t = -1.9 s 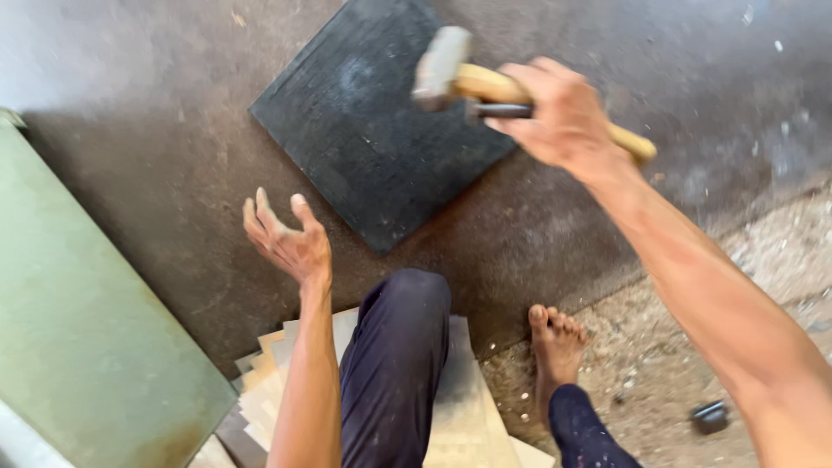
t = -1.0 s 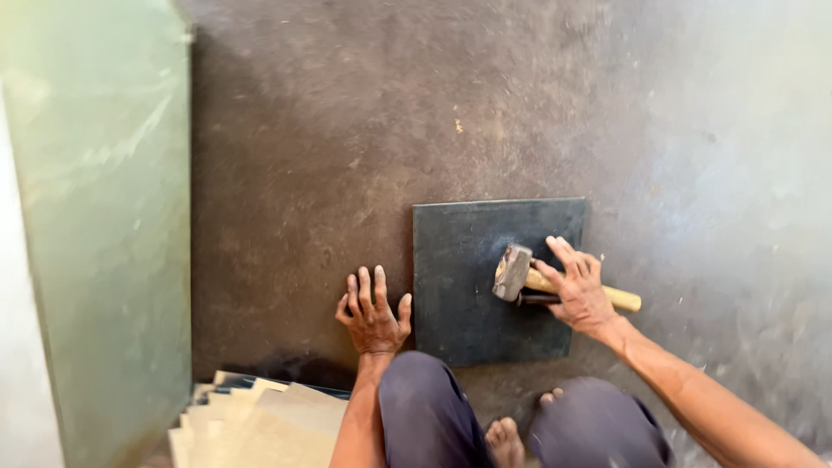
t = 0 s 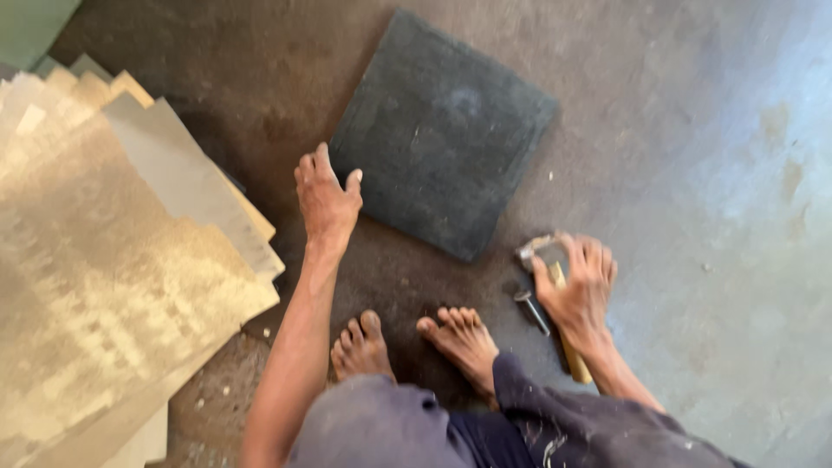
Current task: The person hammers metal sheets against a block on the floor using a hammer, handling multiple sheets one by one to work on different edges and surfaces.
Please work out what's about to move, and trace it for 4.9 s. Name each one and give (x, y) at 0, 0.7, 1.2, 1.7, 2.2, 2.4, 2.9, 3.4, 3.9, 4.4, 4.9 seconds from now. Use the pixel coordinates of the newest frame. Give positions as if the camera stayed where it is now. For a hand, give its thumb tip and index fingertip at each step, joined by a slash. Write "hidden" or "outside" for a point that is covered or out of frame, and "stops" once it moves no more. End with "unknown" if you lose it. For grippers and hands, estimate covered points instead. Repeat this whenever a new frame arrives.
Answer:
wooden-handled sledge hammer: (556, 283) (517, 308) (517, 308) (517, 308) (517, 308) (517, 308) (517, 308) (517, 308) (517, 308) (575, 260) (587, 248)
steel punch: (534, 313) (534, 313) (534, 313) (534, 313) (534, 313) (534, 313) (540, 317) (433, 291) (382, 244) (398, 98) (435, 95)
small square metal block: outside outside outside outside outside (335, 376) (379, 278) stops
notched metal sheet with silver strip: (117, 266) (117, 266) (86, 406) (146, 261) (205, 219) (229, 201) (229, 201) (229, 201) (289, 150) (269, 138) (269, 138)
left hand: (356, 177)/(321, 149) (355, 301)/(331, 285) outside outside (300, 447)/(277, 457) (350, 380)/(317, 367) (481, 295)/(496, 265) (420, 293)/(427, 273) (376, 247)/(378, 235) (413, 99)/(410, 84) (443, 104)/(445, 79)
right hand: (534, 265)/(558, 238) (404, 171)/(397, 131) (252, 291)/(267, 294) (319, 168)/(325, 178) (374, 155)/(378, 167) (433, 194)/(432, 194) (530, 324)/(528, 308) (401, 191)/(413, 165) (445, 108)/(452, 101) (554, 260)/(594, 226) (592, 289)/(591, 296)

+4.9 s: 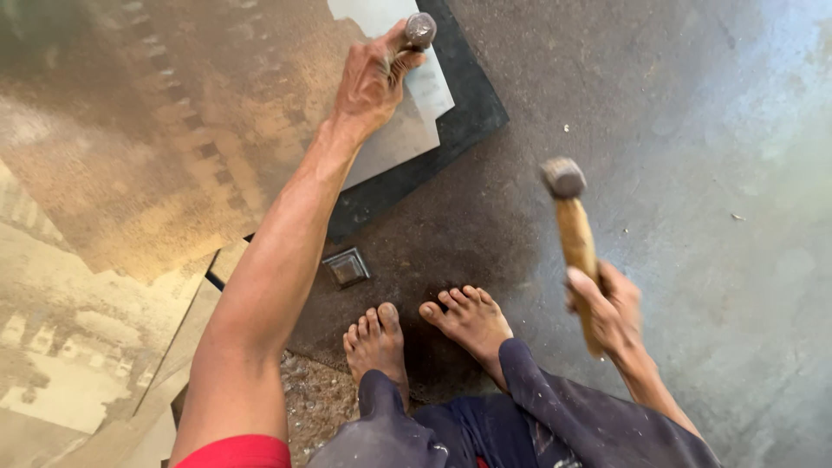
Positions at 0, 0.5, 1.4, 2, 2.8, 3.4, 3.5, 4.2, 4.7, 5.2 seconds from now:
wooden-handled sledge hammer: (575, 231) (574, 190) (497, 108) (537, 208) (534, 192) (425, 170) (406, 132) (476, 177) (501, 169) (501, 169)
steel punch: (413, 39) (418, 46) (415, 68) (38, 187) (285, 36) (299, 62) (298, 73) (311, 94) (328, 170) (328, 170)
notched metal sheet with silver strip: (208, 97) (208, 97) (208, 97) (214, 73) outside outside outside outside outside outside
notched metal sheet with mottled streaks: (71, 325) (71, 325) (71, 325) (71, 325) (71, 325) (71, 325) (71, 325) (71, 325) (71, 325) (140, 122)
left hand: (421, 53)/(424, 21) (426, 60)/(427, 33) (444, 54)/(451, 38) (78, 167)/(82, 171) (328, 50)/(322, 30) (332, 64)/(319, 37) (334, 68)/(321, 39) (343, 96)/(337, 71) (313, 14)/(297, 9) (290, 137)/(233, 116)
right hand: (575, 272)/(573, 277) (577, 251)/(559, 248) (527, 244)/(523, 244) (398, 159)/(403, 109) (524, 223)/(569, 185) (474, 189)/(476, 209) (454, 169)/(461, 192) (504, 195)/(531, 192) outside (365, 129)/(361, 90)

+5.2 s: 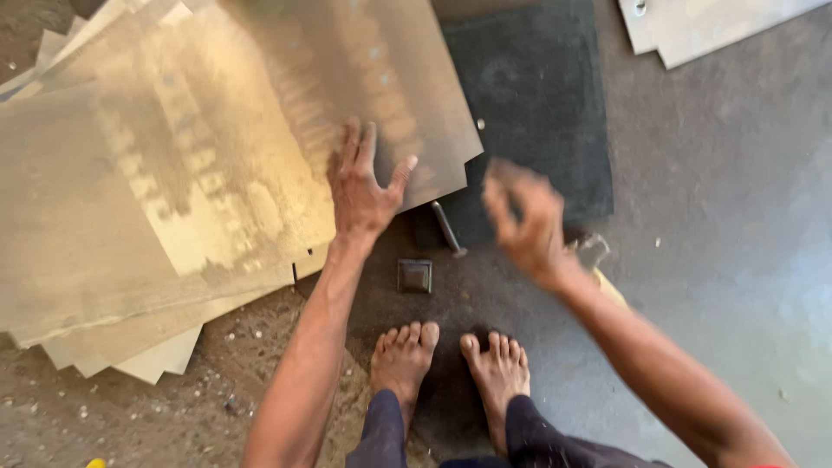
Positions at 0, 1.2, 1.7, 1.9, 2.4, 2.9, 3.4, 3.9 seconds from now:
wooden-handled sledge hammer: (601, 276) (601, 276) (661, 279) (672, 257) outside (615, 234) (585, 253) (585, 253)
steel punch: (447, 229) (530, 100) (590, 77) (578, 83) (564, 108) (467, 53) (254, 103) (430, 71)
notched metal sheet with mottled streaks: (312, 117) (347, 97) (347, 97) (347, 97) (347, 97) (347, 97) (439, 79) (544, 61)
left hand: (408, 165)/(369, 130) (522, 110)/(523, 89) (561, 90)/(567, 66) (559, 93)/(565, 64) (550, 112)/(563, 90) (437, 89)/(426, 74) (276, 112)/(272, 109) (447, 87)/(447, 69)
right hand: (477, 184)/(486, 151) (599, 250)/(626, 219) (637, 322)/(627, 328) (646, 306)/(632, 310) (637, 259)/(617, 276) (619, 282)/(620, 292) (481, 150)/(499, 101) (548, 153)/(580, 102)

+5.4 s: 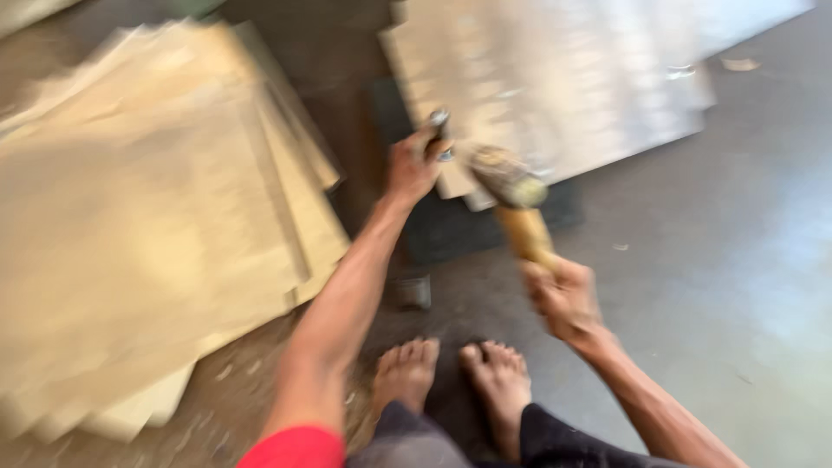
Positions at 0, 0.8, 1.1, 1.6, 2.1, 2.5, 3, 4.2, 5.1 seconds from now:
wooden-handled sledge hammer: (523, 224) (567, 244) (567, 244) (567, 244) (567, 244) (578, 248) (641, 245) (610, 271) (610, 271)
steel punch: (437, 129) (489, 203) (489, 203) (470, 218) (514, 196) (560, 78) (547, 85) (204, 149) (413, 119)
notched metal sheet with mottled streaks: (546, 85) (635, 8) (664, 17) stops
notched brass-toned metal sheet: (143, 247) (143, 247) (115, 196) (255, 134) (350, 121) (336, 116) (336, 116) (369, 111) (528, 77)
left hand: (441, 124)/(437, 116) (396, 79)/(365, 53) (235, 153)/(170, 159) (432, 227)/(444, 205) (458, 214)/(464, 206) (538, 93)/(541, 73) (529, 98)/(535, 78) (204, 147)/(202, 147) (422, 129)/(424, 115)
right hand: (514, 260)/(515, 257) (627, 25)/(628, 30) (454, 137)/(471, 89) (417, 87)/(412, 82) (539, 130)/(539, 122) (562, 276)/(589, 240) (626, 283)/(617, 280) (555, 224)/(572, 199) (525, 175)/(540, 134)

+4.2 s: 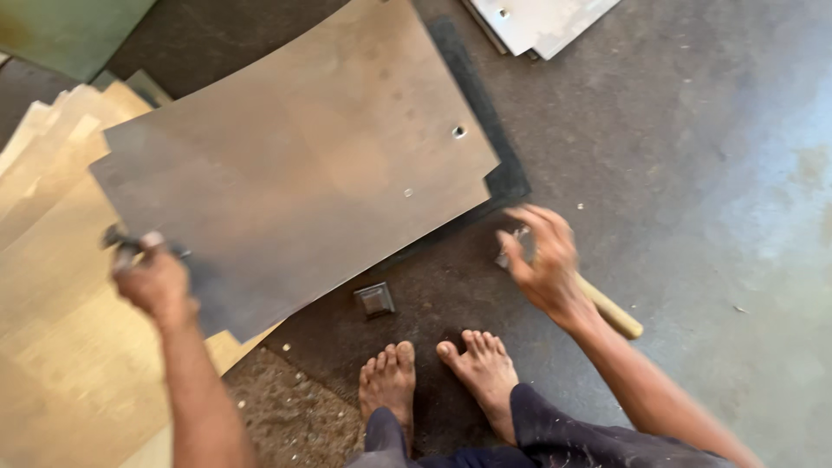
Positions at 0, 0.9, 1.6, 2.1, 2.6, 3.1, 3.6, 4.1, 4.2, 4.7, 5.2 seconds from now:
wooden-handled sledge hammer: (566, 279) (566, 279) (501, 258) (612, 131) (527, 287) (532, 272) (532, 272) (532, 272) (532, 272) (543, 268) (548, 217)
steel punch: (140, 244) (342, 167) (350, 177) (387, 181) (468, 305) (468, 305) (468, 305) (458, 306) (457, 271) (425, 86) (423, 87)
notched brass-toned metal sheet: (299, 169) (410, 120) (410, 120) (410, 120) (410, 120) (558, 14) (535, 5) stops
notched brass-toned metal sheet: (71, 338) (71, 338) (71, 338) (71, 338) (71, 338) (71, 338) (220, 215) (244, 191) (253, 173) stops
left hand: (152, 237)/(151, 236) (357, 174)/(355, 159) (359, 180)/(356, 162) (376, 190)/(377, 174) (389, 224)/(359, 198) (388, 99)/(364, 78) (310, 209)/(291, 197) (443, 291)/(451, 289) (436, 265)/(444, 262) (429, 95)/(429, 76) (425, 99)/(426, 77)
right hand: (502, 241)/(514, 213) (467, 196)/(472, 154) (519, 288)/(522, 294) (459, 226)/(477, 244) (528, 287)/(552, 271) (561, 49)/(553, 47) (374, 172)/(380, 155) (455, 139)/(457, 134) (504, 160)/(509, 148) (557, 300)/(577, 278) (564, 254)/(561, 265)

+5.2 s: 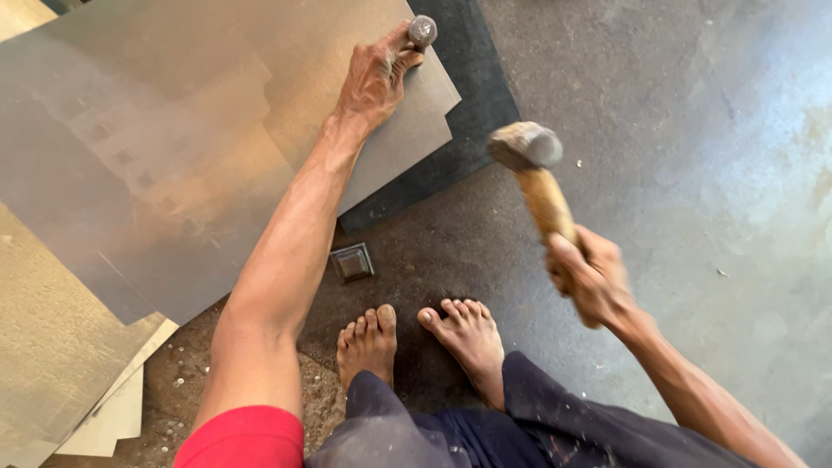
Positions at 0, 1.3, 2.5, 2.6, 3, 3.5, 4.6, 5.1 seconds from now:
wooden-handled sledge hammer: (543, 198) (487, 233) (538, 132) (611, 93) (492, 186) (522, 233) (522, 233) (584, 259)
steel punch: (416, 39) (215, 151) (426, 58) (431, 66) (425, 90) (142, 167) (520, 162) (541, 87)
notched brass-toned metal sheet: (214, 137) (214, 137) (214, 137) (214, 137) (214, 137) (214, 137) (387, 65) (393, 73)
left hand: (417, 54)/(420, 28) (226, 151)/(197, 135) (432, 69)/(435, 46) (434, 72)/(440, 46) (425, 84)/(428, 61) (143, 146)/(142, 138) (518, 173)/(505, 147) (548, 149)/(520, 97)
right hand: (554, 236)/(548, 246) (473, 224)/(503, 180) (546, 168)/(535, 197) (588, 156)/(568, 173) (502, 211)/(505, 216) (491, 151)/(506, 131) (577, 171)/(601, 152) (590, 287)/(579, 294)

